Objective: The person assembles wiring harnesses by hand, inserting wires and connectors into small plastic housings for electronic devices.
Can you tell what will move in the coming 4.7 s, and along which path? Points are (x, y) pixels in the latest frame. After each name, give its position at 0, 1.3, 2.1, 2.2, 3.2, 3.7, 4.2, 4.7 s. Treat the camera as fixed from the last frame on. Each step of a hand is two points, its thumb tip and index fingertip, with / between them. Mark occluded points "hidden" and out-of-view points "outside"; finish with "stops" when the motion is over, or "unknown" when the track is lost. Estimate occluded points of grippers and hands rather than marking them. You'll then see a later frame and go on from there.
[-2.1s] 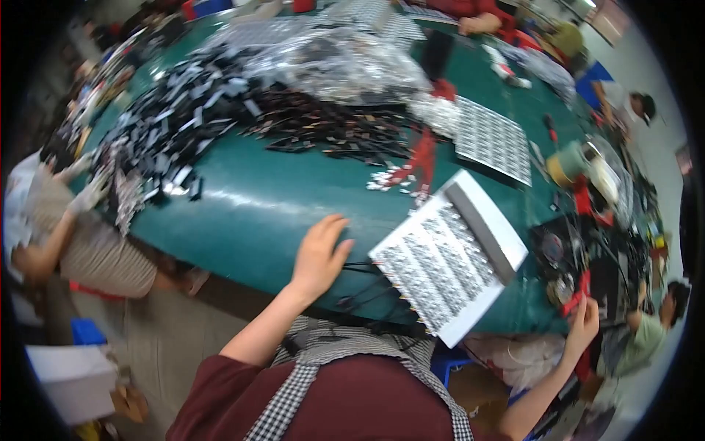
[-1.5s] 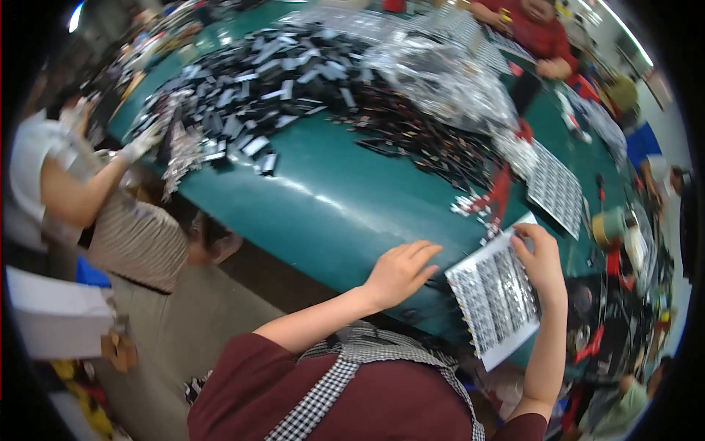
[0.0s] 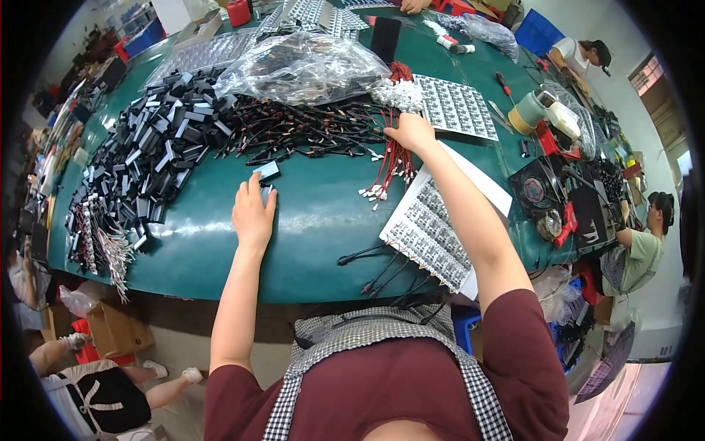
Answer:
black plastic housing: (268, 195) (335, 208) (336, 216) (347, 218) (351, 223) (360, 226) (399, 211) (358, 229)
red and black wire with white connector: hidden (380, 241) (413, 239) (401, 248) (388, 239) (390, 235) (388, 221) (318, 210)
left hand: (270, 191)/(256, 173) (356, 198)/(362, 199) (324, 207)/(330, 187) (313, 197)/(326, 196) (319, 204)/(334, 204) (335, 207)/(344, 207) (381, 230)/(374, 204) (272, 195)/(275, 200)
right hand: (387, 134)/(402, 131) (374, 229)/(374, 233) (420, 246)/(419, 238) (404, 255)/(408, 247) (393, 246)/(396, 240) (385, 252)/(389, 234) (406, 212)/(390, 196) (376, 237)/(371, 213)

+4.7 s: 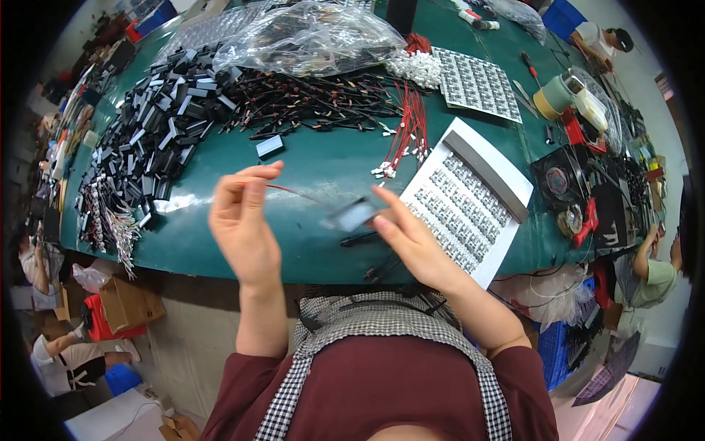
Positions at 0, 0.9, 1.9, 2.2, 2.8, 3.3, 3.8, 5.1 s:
black plastic housing: (352, 215) hidden (250, 189) (250, 189) (250, 189) (250, 189) (250, 189) hidden
black plastic housing: (270, 147) (272, 143) (359, 202) (354, 204) (342, 207) (356, 215) (369, 233) (237, 156)
red and black wire with white connector: (303, 195) (255, 227) stops
red and black wire with white connector: hidden (399, 114) (382, 181) (381, 186) (380, 198) (391, 209) (365, 231) (275, 147)
left hand: (261, 177)/(263, 182) (274, 152)/(267, 129) (365, 220)/(363, 181) (361, 226)/(358, 182) (355, 229)/(358, 184) (362, 231)/(367, 198) (359, 207)/(369, 197) (284, 163)/(284, 155)
right hand: (378, 222)/(376, 194) (399, 113)/(411, 99) (401, 187)/(398, 172) (401, 190)/(397, 181) (400, 201)/(396, 192) (393, 221)/(386, 189) (362, 249)/(359, 192) (376, 230)/(372, 206)

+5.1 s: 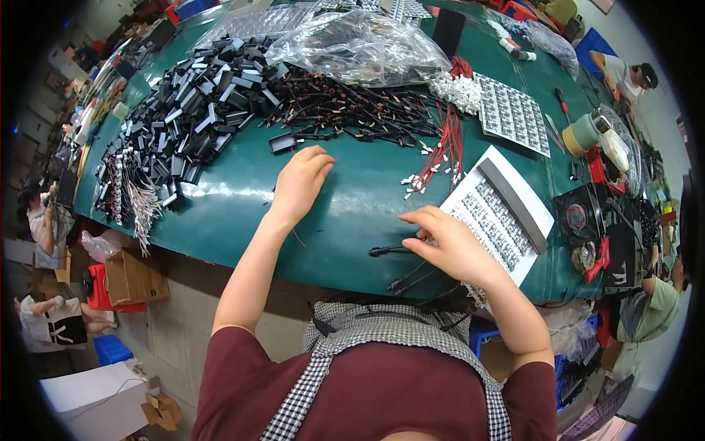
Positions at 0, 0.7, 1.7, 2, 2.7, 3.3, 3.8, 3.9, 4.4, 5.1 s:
black plastic housing: hidden (304, 158) (280, 147) stops
black plastic housing: hidden hidden hidden hidden (340, 174) (348, 183) (345, 185) (346, 187) stops
red and black wire with white connector: (297, 237) (328, 172) (296, 165) stops
red and black wire with white connector: hidden hidden hidden (420, 148) (406, 158) (408, 214) (401, 214) (401, 214) (407, 215) (405, 219)
left hand: (325, 164)/(326, 157) (308, 167)/(309, 147) (279, 167)/(290, 157) (214, 143)/(202, 133) (353, 194)/(341, 150) (314, 173)/(341, 162) (312, 177)/(339, 161) (312, 178)/(339, 163) (317, 179)/(342, 164) (322, 180)/(340, 167)
right hand: (408, 243)/(406, 219) (441, 139)/(460, 130) (417, 154)/(415, 150) (427, 145)/(422, 143) (448, 176)/(432, 149) (437, 233)/(434, 223) (426, 237)/(426, 227) stops

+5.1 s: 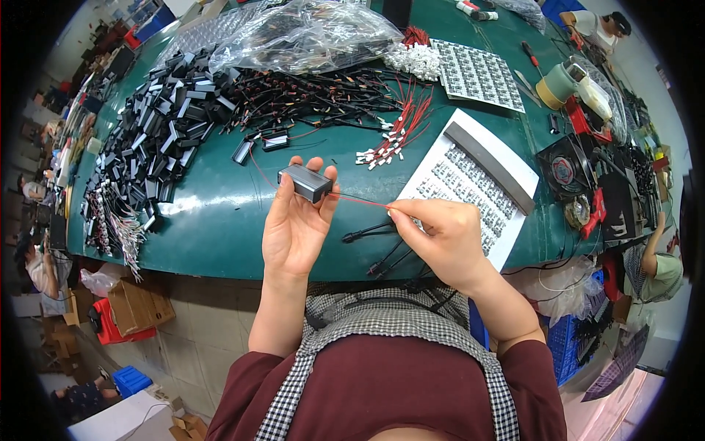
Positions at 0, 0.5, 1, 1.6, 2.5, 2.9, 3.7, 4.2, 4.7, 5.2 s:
black plastic housing: (307, 183) (312, 184) (377, 205) (404, 201) (270, 181) (262, 168) stops
black plastic housing: hidden hidden hidden hidden hidden hidden (155, 222) (332, 207) (354, 231) (370, 247)
red and black wire with white connector: (367, 202) (366, 203) (337, 178) (388, 172) (248, 166) (279, 193) stops
red and black wire with white connector: hidden hidden hidden hidden hidden (396, 149) (424, 138) (397, 175) (403, 216) (398, 243)
left hand: (278, 177)/(294, 160) (285, 178)/(302, 159) (371, 212)/(358, 174) (323, 206)/(320, 172) (246, 163)/(253, 158) (303, 198)/(312, 186) (156, 227)/(152, 224) (331, 211)/(342, 188) (376, 239)/(376, 219) (381, 273)/(383, 219)
right hand: (399, 214)/(395, 210) (396, 216)/(392, 212) (368, 248)/(384, 173) (416, 188)/(373, 199) (382, 181)/(379, 169) (403, 152)/(398, 147) (430, 126)/(430, 126) (422, 176)/(415, 191) (430, 214)/(436, 207) (407, 251)/(403, 217)

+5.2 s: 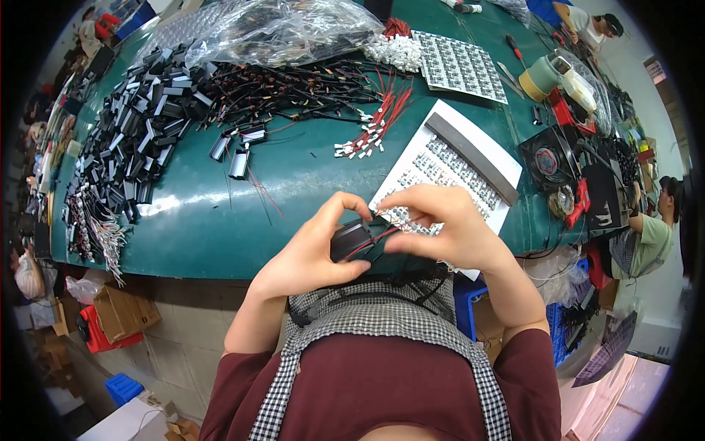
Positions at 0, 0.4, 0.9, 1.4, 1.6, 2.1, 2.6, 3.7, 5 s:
black plastic housing: (351, 241) (356, 236) (353, 241) (359, 233) (367, 228) (333, 210) hidden (236, 193) (236, 193)
black plastic housing: hidden hidden hidden hidden hidden hidden hidden (146, 187) (282, 164)
red and black wire with white connector: (380, 237) (367, 233) (379, 236) (354, 235) (360, 229) (293, 211) hidden (270, 201) (270, 201)
left hand: (364, 268)/(364, 212) (361, 270)/(364, 168) (360, 282)/(370, 189) (372, 245)/(369, 225) (368, 233)/(376, 225) (235, 182)/(262, 189) (271, 200)/(269, 194) (154, 185)/(144, 185) (307, 152)/(292, 136)
right hand: (390, 245)/(384, 210) (376, 257)/(365, 205) (394, 218)/(377, 192) (385, 255)/(366, 199) (378, 250)/(375, 200) (361, 231)/(363, 204) (369, 144)/(364, 137) (388, 127)/(384, 118) (391, 134)/(387, 117)

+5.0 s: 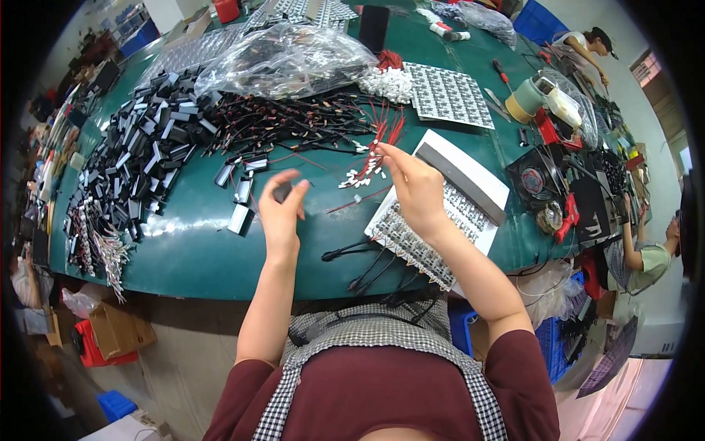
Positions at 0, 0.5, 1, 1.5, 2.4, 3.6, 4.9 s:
black plastic housing: (284, 193) (335, 207) (362, 229) (343, 210) (364, 224) (326, 223) hidden
red and black wire with white connector: (370, 155) (347, 198) (395, 203) (365, 221) hidden (287, 207) hidden
left hand: (308, 182)/(293, 167) (363, 201)/(360, 209) (385, 240)/(383, 206) (310, 187)/(338, 189) (344, 199)/(368, 199) (230, 190)/(241, 190) (309, 201)/(318, 197)
right hand: (385, 165)/(381, 149) (413, 251)/(398, 201) (408, 203)/(400, 202) (376, 229)/(373, 222) (357, 242)/(371, 213) (362, 246)/(361, 228) (342, 216)/(346, 207)

